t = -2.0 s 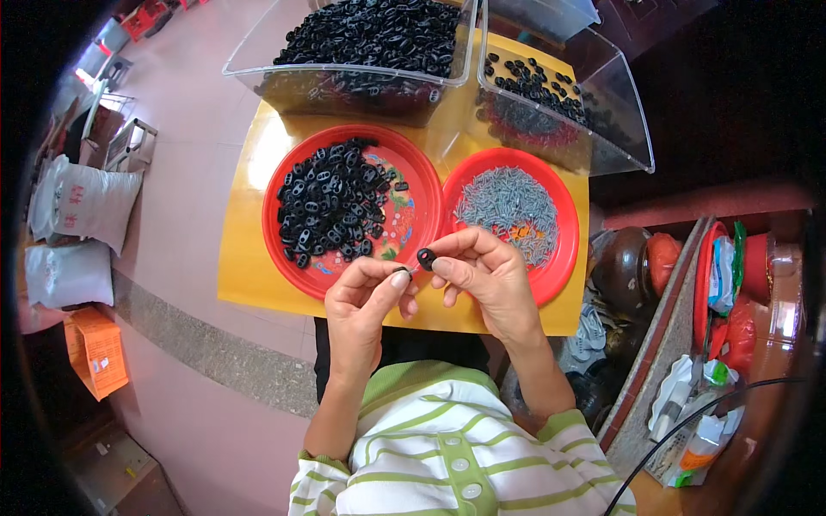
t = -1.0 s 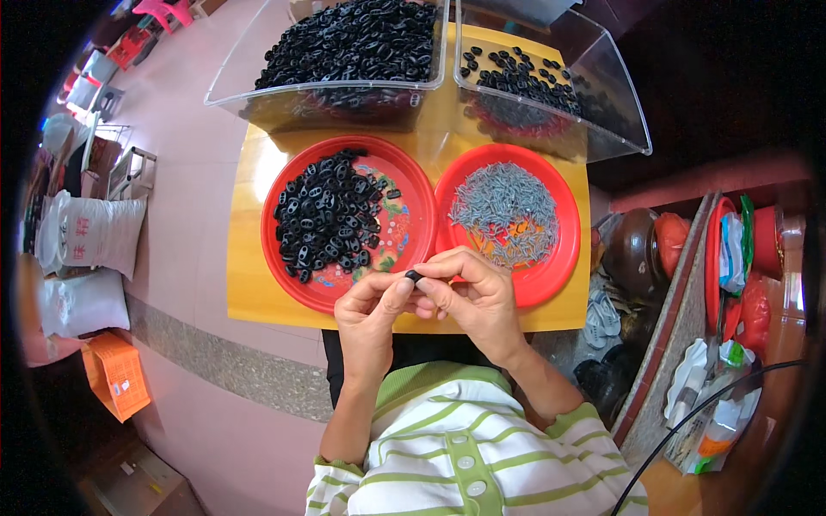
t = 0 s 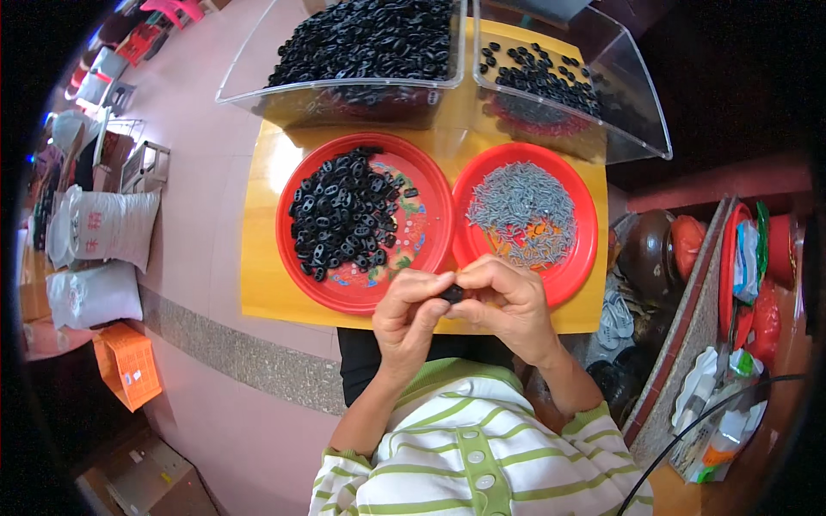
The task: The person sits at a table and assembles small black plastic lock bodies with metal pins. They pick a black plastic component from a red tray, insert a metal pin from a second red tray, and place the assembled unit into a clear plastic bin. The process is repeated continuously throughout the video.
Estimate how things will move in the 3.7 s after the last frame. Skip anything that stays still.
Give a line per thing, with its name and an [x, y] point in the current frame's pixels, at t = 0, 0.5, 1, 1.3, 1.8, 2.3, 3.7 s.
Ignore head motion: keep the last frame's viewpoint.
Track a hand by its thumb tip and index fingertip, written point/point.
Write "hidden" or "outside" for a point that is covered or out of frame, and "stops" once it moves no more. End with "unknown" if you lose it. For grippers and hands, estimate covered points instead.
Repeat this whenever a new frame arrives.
black plastic lock insert: [448, 294] [458, 269] hidden hidden hidden hidden hidden
black plastic lock body: [453, 294] [463, 269] hidden hidden hidden hidden hidden
black plastic lock insert: [410, 192] [410, 192] [410, 189] [413, 194] [446, 287] [445, 296] [441, 280]
small metal spring pin: hidden hidden hidden hidden hidden [492, 236] [449, 277]
left hand: [445, 302]/[445, 279] [451, 273]/[455, 248] [404, 198]/[404, 183] [408, 199]/[403, 191] [443, 292]/[443, 281] [444, 303]/[450, 291] [436, 287]/[442, 275]
right hand: [451, 311]/[457, 287] [465, 281]/[468, 266] [580, 133]/[584, 116] [503, 247]/[508, 244] [489, 233]/[498, 231] [506, 250]/[506, 238] [461, 280]/[458, 272]

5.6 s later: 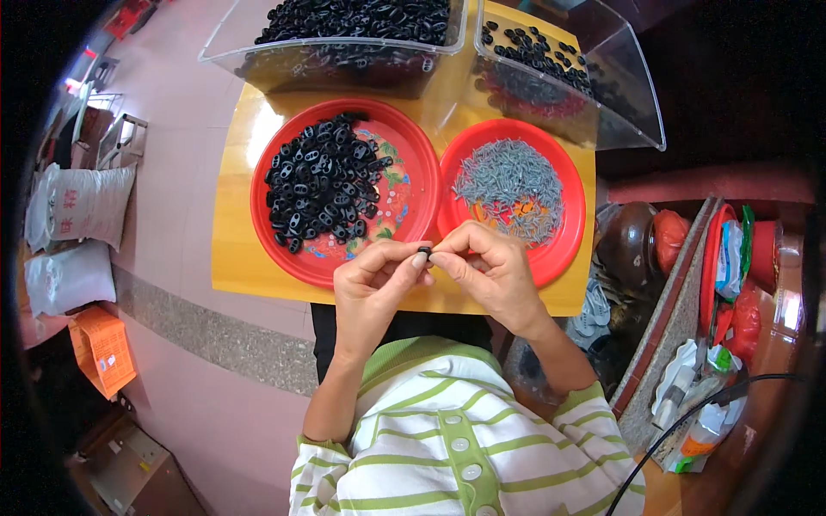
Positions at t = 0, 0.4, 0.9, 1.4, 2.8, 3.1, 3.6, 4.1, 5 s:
black plastic lock insert: [423, 252] [392, 246] [390, 237] [387, 237] [401, 243] [396, 240] [403, 242] [413, 242] [397, 259]
small metal spring pin: [431, 253] [404, 246] hidden hidden hidden hidden hidden hidden hidden
black plastic lock body: hidden hidden hidden [369, 162] [428, 243] [424, 242] [416, 241] [420, 241] [402, 255]
left hand: [418, 259]/[425, 246] [385, 251]/[391, 238] [383, 241]/[390, 233] [380, 240]/[388, 229] [396, 249]/[400, 237] [392, 247]/[396, 236] [397, 248]/[401, 239] [404, 252]/[410, 239] [388, 276]/[396, 262]
right hand: [440, 258]/[442, 253] [421, 246]/[422, 245] [349, 138]/[346, 123] [380, 165]/[382, 152] [439, 252]/[429, 230] [433, 251]/[423, 227] [430, 246]/[419, 225] [434, 251]/[423, 236] [414, 260]/[405, 248]

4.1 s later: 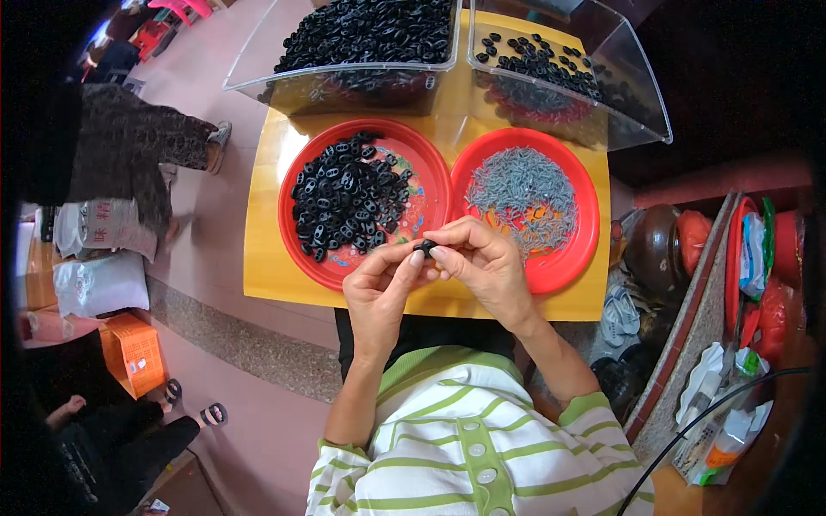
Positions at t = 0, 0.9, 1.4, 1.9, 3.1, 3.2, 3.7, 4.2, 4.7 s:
black plastic lock insert: [421, 248] [405, 263] [405, 275] [419, 255] [420, 241] [418, 238] [414, 247] [424, 247] [418, 242]
black plastic lock body: [427, 246] [410, 260] [409, 271] [424, 253] [422, 238] [423, 236] [420, 248] [429, 249] [423, 242]
left hand: [414, 258]/[420, 246] [397, 279]/[405, 266] [396, 283]/[405, 273] [413, 266]/[423, 258] [412, 248]/[422, 242] [411, 245]/[420, 241] [402, 252]/[412, 248] [413, 249]/[421, 251] [411, 248]/[417, 241]
right hand: [439, 256]/[429, 242] [421, 265]/[412, 253] [422, 280]/[412, 267] [435, 261]/[425, 248] [432, 246]/[425, 233] [432, 252]/[425, 231] [429, 271]/[426, 233] [440, 264]/[437, 233] [439, 255]/[443, 243]

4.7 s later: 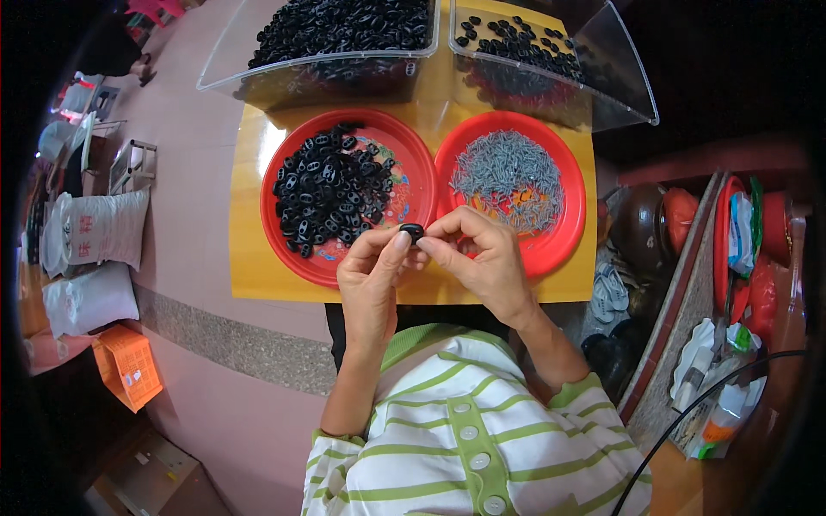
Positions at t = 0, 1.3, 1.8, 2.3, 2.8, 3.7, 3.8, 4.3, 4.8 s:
black plastic lock insert: [408, 232] [418, 231] [427, 240] [428, 258] [425, 256] [434, 252] [433, 251] [594, 72] hidden
black plastic lock body: [413, 232] [423, 231] [432, 239] [433, 258] [428, 257] [437, 253] [437, 251] [598, 72] hidden
left hand: [402, 239]/[407, 231] [413, 242]/[415, 235] [420, 250]/[421, 236] [426, 275]/[418, 246] [423, 271]/[417, 242] [431, 264]/[428, 247] [431, 262]/[428, 243] [368, 210]/[367, 197] [385, 189]/[379, 180]
right hand: [430, 244]/[434, 232] [438, 234]/[431, 224] [446, 242]/[440, 233] [442, 278]/[441, 248] [438, 276]/[443, 245] [443, 264]/[442, 245] [443, 263]/[442, 245] [594, 86]/[598, 66] [521, 194]/[522, 185]

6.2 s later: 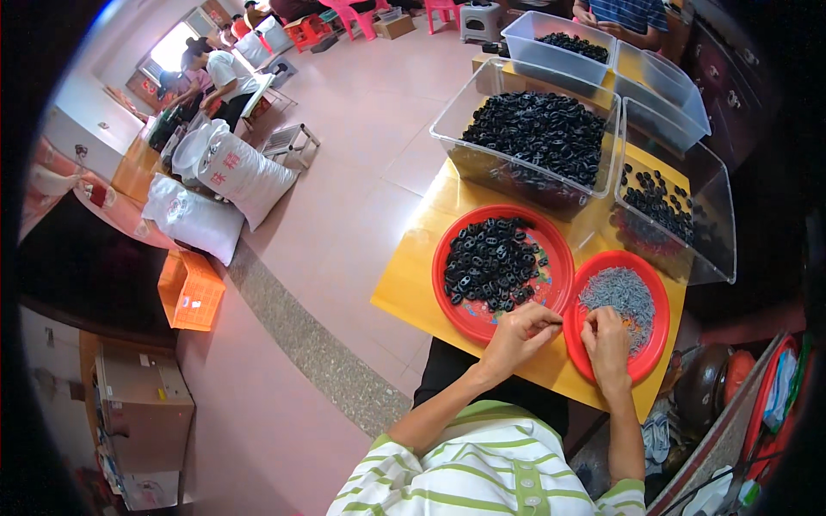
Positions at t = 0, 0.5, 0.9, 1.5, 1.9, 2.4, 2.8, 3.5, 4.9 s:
black plastic lock insert: [558, 324] [560, 332] [555, 332] [554, 333] [555, 332] [554, 332] [533, 315] [533, 320] [538, 323]
small metal spring pin: hidden hidden [569, 331] [559, 334] [560, 333] [560, 332] [540, 316] hidden hidden
black plastic lock body: hidden hidden hidden hidden hidden hidden hidden [524, 262] [563, 319]
left hand: [554, 329]/[559, 318] [556, 335]/[562, 330] [549, 334]/[555, 330] [548, 333]/[556, 331] [550, 335]/[556, 335] [550, 332]/[556, 331] [530, 315]/[535, 313] [529, 321]/[533, 317] [534, 324]/[537, 321]
right hand: [592, 323]/[594, 322] [603, 328]/[601, 324] [578, 335]/[572, 327] [568, 336]/[563, 328] [567, 338]/[563, 331] [567, 336]/[564, 328] [553, 313]/[546, 306] [531, 266]/[533, 258] [569, 325]/[568, 313]

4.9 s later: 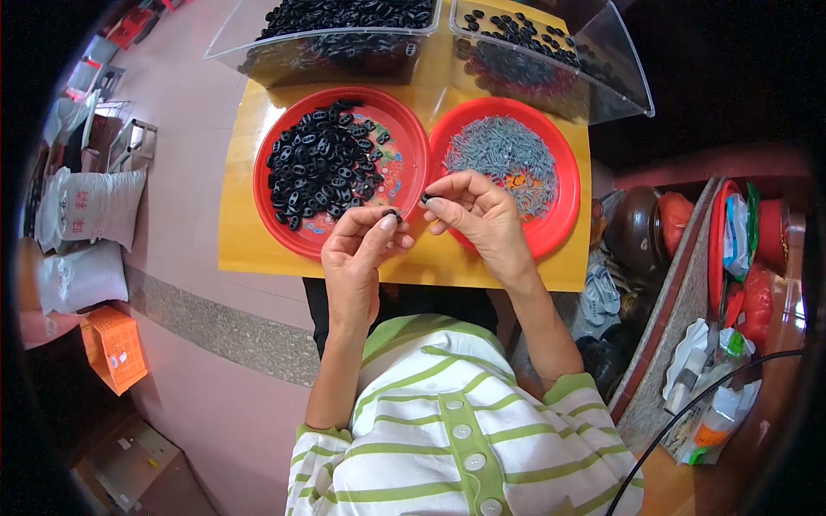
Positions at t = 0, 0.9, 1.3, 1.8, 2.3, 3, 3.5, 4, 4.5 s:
black plastic lock insert: [392, 215] [409, 216] [415, 213] [418, 216] [420, 202] [430, 227] [564, 27] hidden hidden
black plastic lock body: [426, 199] [429, 209] [428, 210] [424, 217] [426, 204] [435, 227] [568, 28] hidden hidden
black plastic lock insert: hidden hidden hidden hidden hidden hidden hidden [386, 138] [408, 191]
left hand: [386, 219]/[391, 214] [408, 220]/[410, 213] [411, 221]/[416, 213] [413, 218]/[418, 218] [402, 206]/[410, 201] [424, 235]/[423, 222] [365, 143]/[365, 131] [381, 144]/[378, 133] [406, 197]/[400, 190]
right hand: [437, 204]/[432, 189] [441, 217]/[430, 197] [439, 217]/[430, 200] [434, 224]/[426, 204] [431, 220]/[435, 192] [440, 236]/[437, 222] [563, 44]/[571, 26] [478, 175]/[478, 171] [465, 187]/[471, 181]

